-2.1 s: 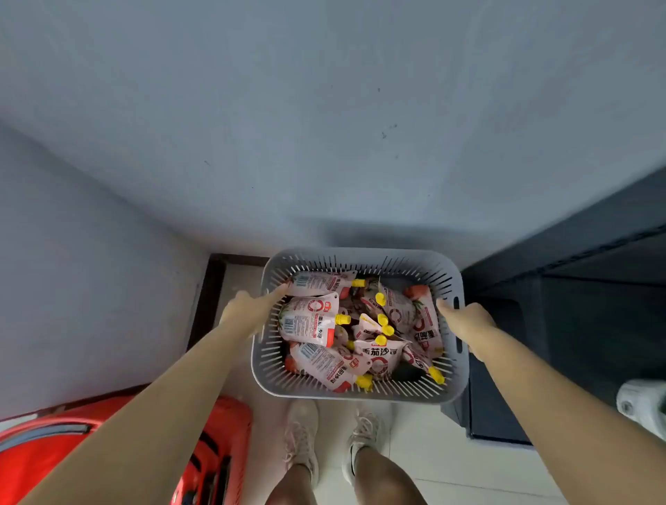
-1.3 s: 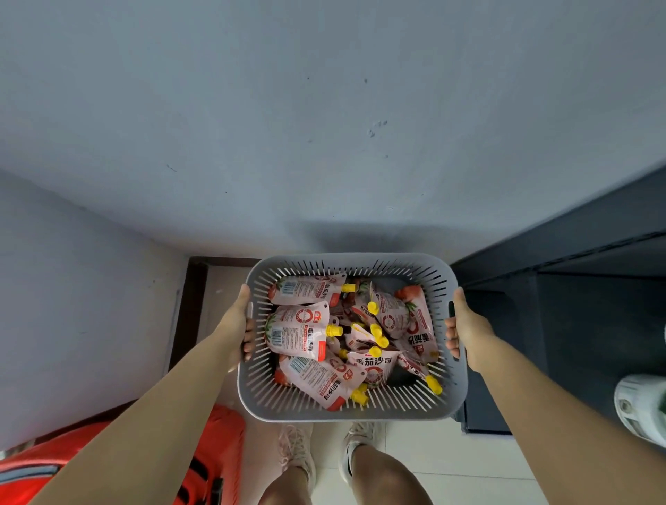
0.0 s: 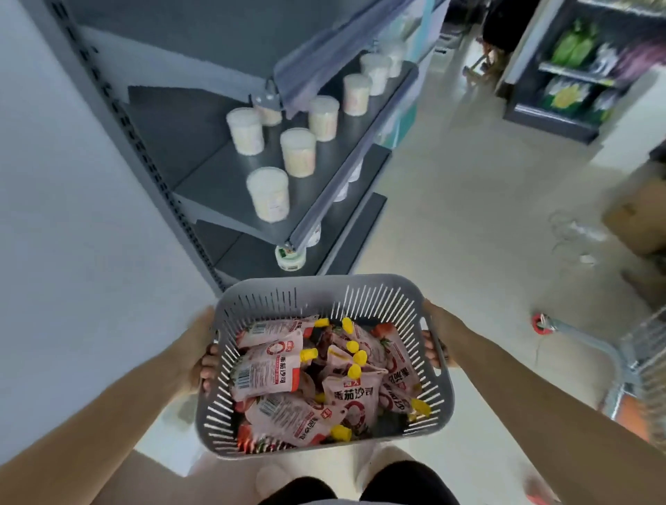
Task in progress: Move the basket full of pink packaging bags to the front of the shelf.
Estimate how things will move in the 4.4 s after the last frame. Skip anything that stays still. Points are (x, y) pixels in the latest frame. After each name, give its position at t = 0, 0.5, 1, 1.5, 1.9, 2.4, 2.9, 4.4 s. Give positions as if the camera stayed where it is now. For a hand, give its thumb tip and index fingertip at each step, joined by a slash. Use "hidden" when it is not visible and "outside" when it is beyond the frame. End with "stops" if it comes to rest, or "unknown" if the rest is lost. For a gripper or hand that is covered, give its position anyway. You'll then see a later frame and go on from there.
gray plastic basket: (326, 364) (476, 292) (527, 193) (567, 132) (597, 95) (612, 57) (629, 35) outside
left hand: (211, 301)/(208, 349) (409, 195)/(405, 232) (499, 90)/(485, 119) (557, 42)/(539, 69) (582, 16)/(567, 38) outside/(592, 4) outside outside
right hand: (419, 298)/(427, 332) (604, 259)/(590, 298) (654, 167)/(634, 195) outside/(660, 123) outside outside outside outside

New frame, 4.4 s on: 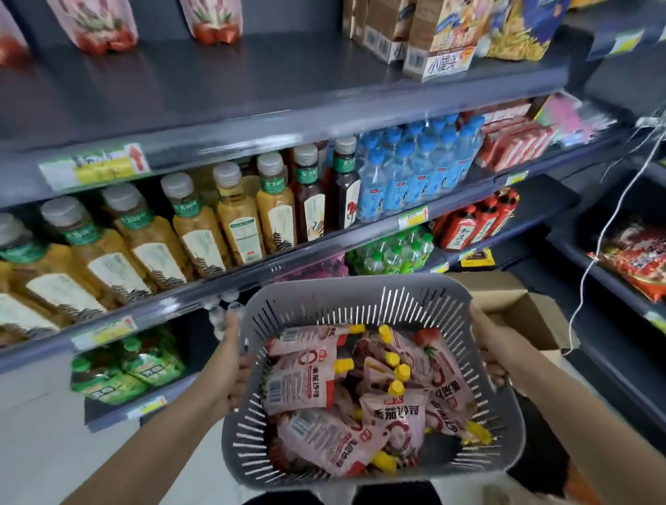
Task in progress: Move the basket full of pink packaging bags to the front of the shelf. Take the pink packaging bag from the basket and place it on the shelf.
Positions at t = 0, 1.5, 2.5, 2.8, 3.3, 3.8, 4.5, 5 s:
gray plastic basket: (369, 380) (402, 300) (393, 306) stops
pink ketchup pouch: (300, 383) (300, 383) (295, 354) (299, 323) (196, 269) outside outside outside
pink ketchup pouch: (394, 422) (394, 422) (394, 422) (398, 355) (339, 264) (117, 129) outside outside
left hand: (241, 306)/(254, 365) (352, 291)/(323, 305) (335, 297)/(333, 310) (327, 276)/(322, 285) (142, 236)/(121, 206) unknown
right hand: (469, 298)/(484, 349) (445, 237)/(451, 276) (431, 314)/(415, 299) (426, 310)/(421, 311) (339, 244)/(348, 254) outside outside outside

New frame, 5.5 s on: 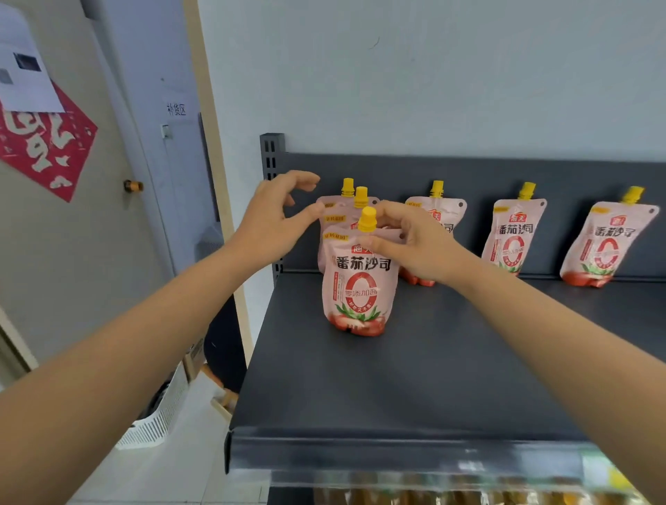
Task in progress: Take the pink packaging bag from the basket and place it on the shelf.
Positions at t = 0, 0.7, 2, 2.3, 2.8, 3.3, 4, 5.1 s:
pink ketchup pouch: outside outside outside outside outside outside outside (368, 310)
pink ketchup pouch: hidden hidden outside outside outside outside outside (492, 331)
left hand: (320, 203)/(319, 175) outside/(616, 375) outside outside outside outside outside (362, 259)/(355, 240)
right hand: (360, 241)/(351, 221) outside outside outside outside outside outside (508, 254)/(519, 260)

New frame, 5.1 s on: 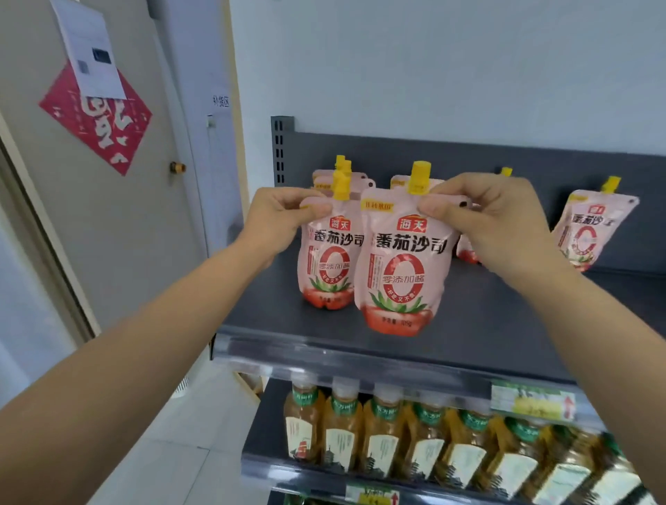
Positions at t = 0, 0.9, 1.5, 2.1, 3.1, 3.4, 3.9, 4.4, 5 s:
pink ketchup pouch: (333, 255) (317, 227) stops
pink ketchup pouch: (406, 260) (341, 274) (334, 268) (325, 266) hidden hidden hidden hidden hidden
left hand: (326, 209)/(325, 197) (328, 202)/(335, 183) (317, 199)/(311, 169) (289, 210)/(307, 202) outside outside outside outside outside
right hand: (418, 199)/(419, 201) (338, 291)/(336, 255) (330, 292)/(332, 254) (315, 293)/(344, 257) outside outside outside outside outside

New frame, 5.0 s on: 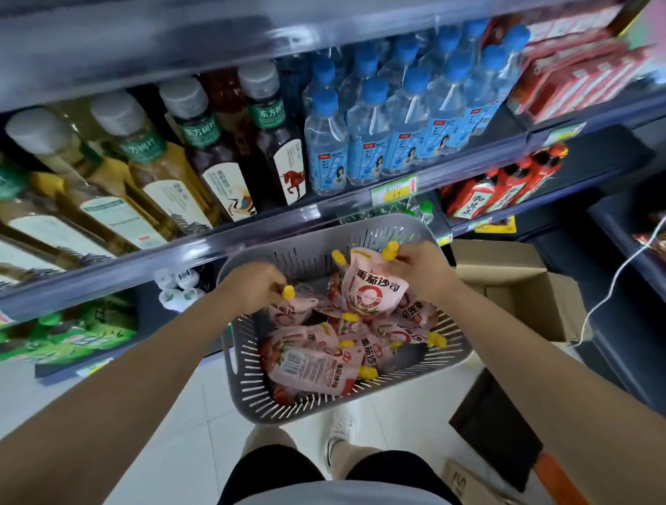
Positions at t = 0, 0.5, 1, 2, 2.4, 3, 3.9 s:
pink ketchup pouch: (291, 308) (259, 280) outside outside outside outside hidden
pink ketchup pouch: (373, 285) (346, 268) (76, 283) outside outside outside outside
left hand: (286, 301)/(278, 304) (238, 251)/(232, 257) outside unknown
right hand: (377, 268)/(392, 281) (344, 237)/(353, 231) (34, 201)/(20, 195) unknown

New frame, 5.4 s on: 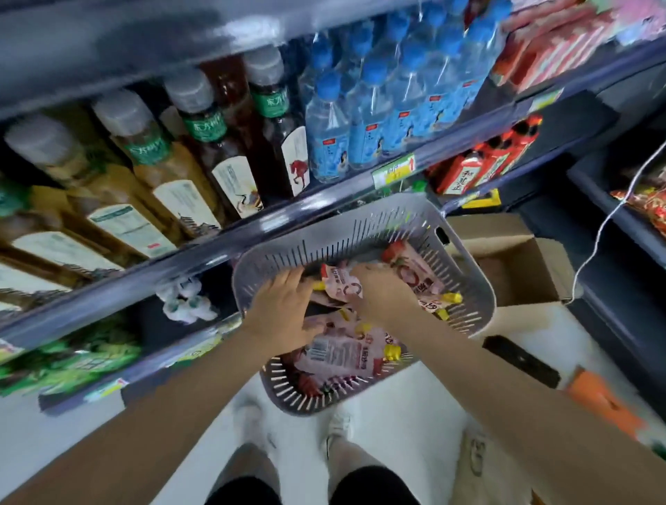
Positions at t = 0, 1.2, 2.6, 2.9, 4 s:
pink ketchup pouch: (346, 283) (385, 277) outside hidden hidden
left hand: (329, 321)/(314, 275) (318, 301)/(327, 300) unknown
right hand: (347, 291)/(353, 272) (419, 250)/(426, 255) unknown

